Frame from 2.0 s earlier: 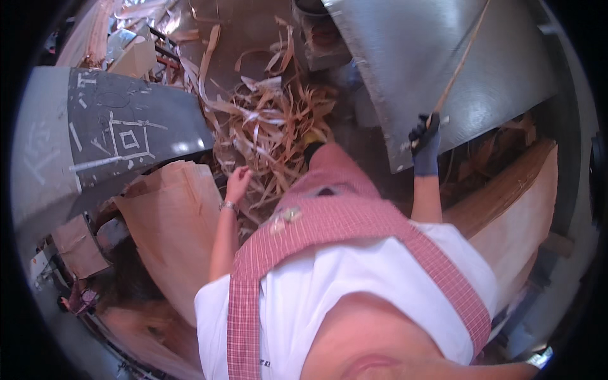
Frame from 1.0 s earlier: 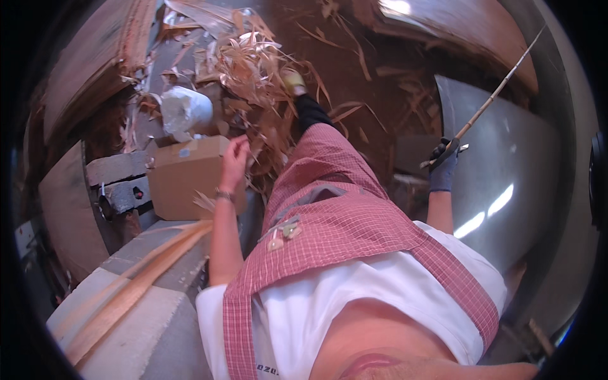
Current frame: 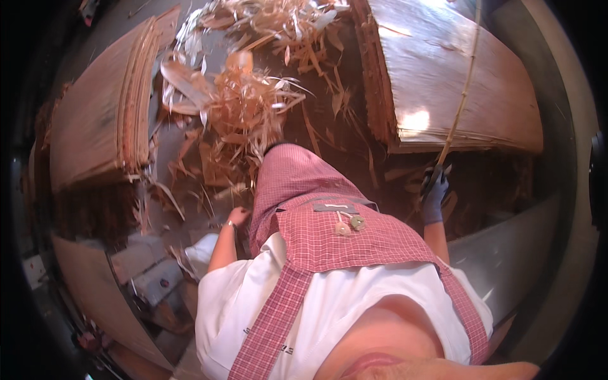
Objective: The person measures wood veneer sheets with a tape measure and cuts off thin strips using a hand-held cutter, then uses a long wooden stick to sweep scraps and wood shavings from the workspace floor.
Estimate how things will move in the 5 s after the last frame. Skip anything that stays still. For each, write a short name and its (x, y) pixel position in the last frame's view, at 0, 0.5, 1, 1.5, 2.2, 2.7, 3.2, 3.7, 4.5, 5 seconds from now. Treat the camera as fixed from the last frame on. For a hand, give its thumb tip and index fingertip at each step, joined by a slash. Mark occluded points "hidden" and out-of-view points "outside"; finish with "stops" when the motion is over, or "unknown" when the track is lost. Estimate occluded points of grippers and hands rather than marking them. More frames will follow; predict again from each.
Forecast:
long bamboo stick: (465, 93) (296, 104) (358, 236) (415, 250) (364, 95) (346, 93) (325, 28) (328, 30) (303, 14) (316, 31)
pile of wood shavings: (242, 104) (242, 104) (246, 161) (293, 229) outside outside outside outside outside outside
left hand: (248, 211)/(246, 215) (294, 91)/(295, 101) (341, 217)/(345, 218) (428, 258)/(427, 259) (364, 84)/(365, 90) (353, 109)/(354, 114) (335, 44)/(333, 47) (338, 59)/(338, 59) (314, 34)/(315, 35) (362, 72)/(363, 77)
right hand: (439, 163)/(429, 169) (368, 238)/(370, 235) (441, 294)/(441, 281) (489, 343)/(494, 334) (419, 249)/(430, 232) (396, 236)/(400, 224) (398, 117)/(399, 109) (386, 110)/(383, 111) (346, 62)/(346, 62) (417, 165)/(421, 164)

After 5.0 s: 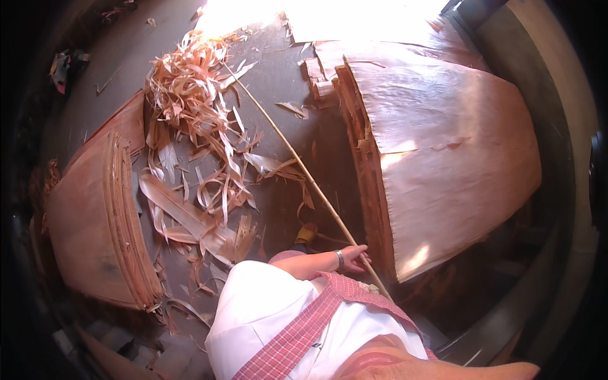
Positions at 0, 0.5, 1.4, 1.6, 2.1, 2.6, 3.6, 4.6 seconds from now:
long bamboo stick: (309, 179) (299, 199) (262, 211) (263, 225) (288, 154) (302, 207) (270, 243) (361, 252)
pile of wood shavings: (190, 85) (189, 92) (183, 64) (183, 64) (193, 61) (189, 110) stops
left hand: (366, 247)/(366, 256) (302, 189)/(307, 193) (313, 248)/(317, 253) (301, 241)/(304, 243) (305, 168)/(305, 171) (374, 279)/(375, 283) (286, 245)/(291, 248) (415, 284)/(418, 291)
right hand: (407, 335)/(411, 332) (374, 265)/(375, 259) (383, 304)/(386, 299) (374, 285)/(376, 277) (354, 257)/(357, 255) (387, 299)/(389, 295) (385, 296)/(385, 286) (487, 329)/(491, 321)

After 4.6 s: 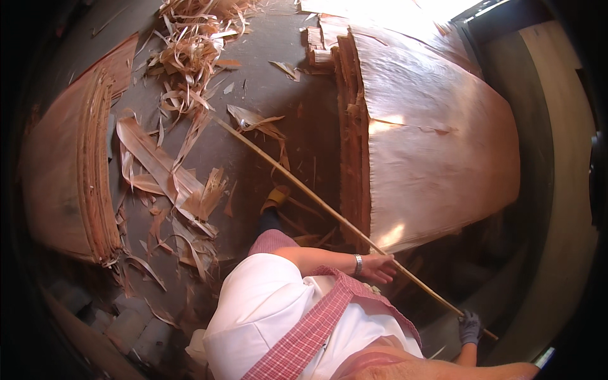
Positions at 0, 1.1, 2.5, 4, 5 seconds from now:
long bamboo stick: (337, 217) (285, 35) (478, 190) (413, 148) (444, 171)
pile of wood shavings: (198, 38) outside outside stops
large wood veneer sheet: (439, 138) (439, 138) (439, 138) (439, 138) (394, 133)
left hand: (393, 257)/(395, 266) (294, 103)/(296, 106) (405, 233)/(398, 233) (383, 143)/(376, 142) (359, 61)/(356, 48)
right hand: (461, 320)/(465, 312) (321, 114)/(323, 98) (430, 209)/(432, 213) (399, 223)/(400, 230) (393, 174)/(384, 176)

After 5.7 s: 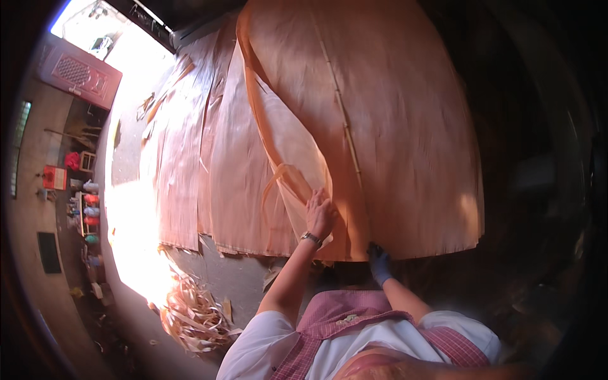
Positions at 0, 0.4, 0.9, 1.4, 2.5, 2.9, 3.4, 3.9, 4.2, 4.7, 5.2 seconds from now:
long bamboo stick: (345, 119) (365, 176) (387, 257) hidden hidden hidden hidden hidden hidden hidden hidden
large wood veneer sheet: (366, 133) (389, 140) (417, 149) (421, 139) (450, 149) (461, 147) (496, 134) (544, 126) (569, 129) (576, 115) (573, 121)
left hand: (333, 211)/(331, 205) (379, 206)/(379, 202) (406, 208)/(406, 203) (399, 208)/(397, 203) (403, 190)/(385, 183) (421, 179)/(407, 160) (505, 163)/(496, 141) (558, 160)/(556, 137) (587, 159)/(584, 139) unknown
right hand: (372, 246)/(371, 251) (368, 239)/(368, 236) (382, 271)/(397, 255) (377, 242)/(379, 233) (481, 248)/(484, 240) (476, 242)/(479, 235) (490, 240)/(488, 236) (528, 245)/(527, 240) (555, 234)/(554, 229) (587, 197)/(588, 191) (575, 186)/(576, 185)

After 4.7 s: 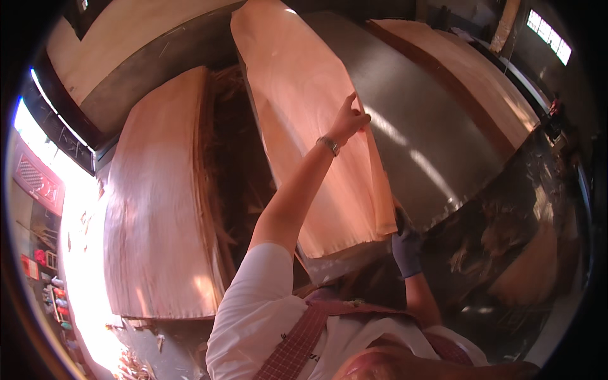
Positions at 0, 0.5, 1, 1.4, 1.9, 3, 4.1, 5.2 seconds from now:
large wood veneer sheet: (313, 123) (353, 125) (376, 120) (383, 120) (387, 124) (396, 125) (444, 134) (435, 121)
left hand: (369, 117)/(356, 94) (351, 184)/(322, 175) (338, 160)/(335, 166) (306, 185)/(305, 192) (307, 222)/(297, 230) (303, 236)/(294, 239) (476, 159)/(477, 154) (471, 168)/(473, 162)
right hand: (398, 222)/(401, 211) (418, 199)/(424, 196) (435, 179)/(433, 177) (455, 174)/(453, 172) (479, 158)/(481, 155) (483, 162)/(483, 159) (482, 190)/(481, 184) (485, 196)/(488, 192)

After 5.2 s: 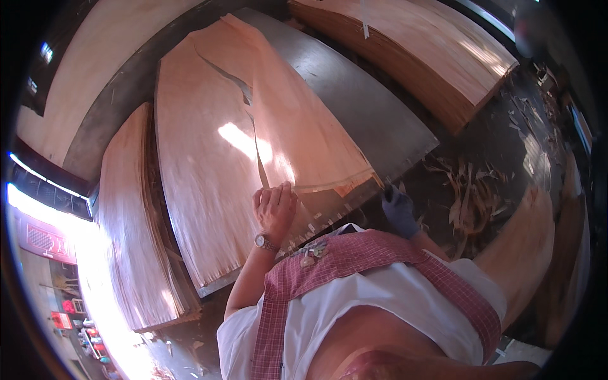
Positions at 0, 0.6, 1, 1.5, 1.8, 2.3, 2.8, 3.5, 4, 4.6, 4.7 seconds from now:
long bamboo stick: hidden hidden hidden hidden (428, 130) (408, 116) (365, 115) (370, 130) (401, 171) (430, 116) (450, 119)
large wood veneer sheet: (242, 142) (248, 141) (250, 138) (249, 133) (247, 128) (262, 124) (264, 121) (256, 127) (260, 129) (256, 137) (258, 140)
thin torn veneer strip: hidden hidden hidden (372, 100) (370, 94) (362, 87) (344, 91) (347, 106) (368, 119) (381, 138) (383, 139)
left hand: (288, 193)/(288, 185) (289, 198)/(287, 200) (290, 197)/(288, 202) (282, 196)/(281, 200) (260, 197)/(259, 200) (312, 192)/(310, 194) (326, 192)/(322, 194) (330, 193)/(326, 194) (341, 194)/(340, 180) (327, 192)/(325, 176) (335, 202)/(332, 183)
right hand: (380, 197)/(389, 190) (378, 189)/(385, 182) (388, 177)/(393, 175) (437, 175)/(442, 169) (447, 150)/(452, 146) (426, 134)/(431, 137) (382, 140)/(388, 141) (381, 153)/(387, 152) (413, 201)/(418, 198) (468, 223)/(477, 217) (485, 226)/(494, 220)

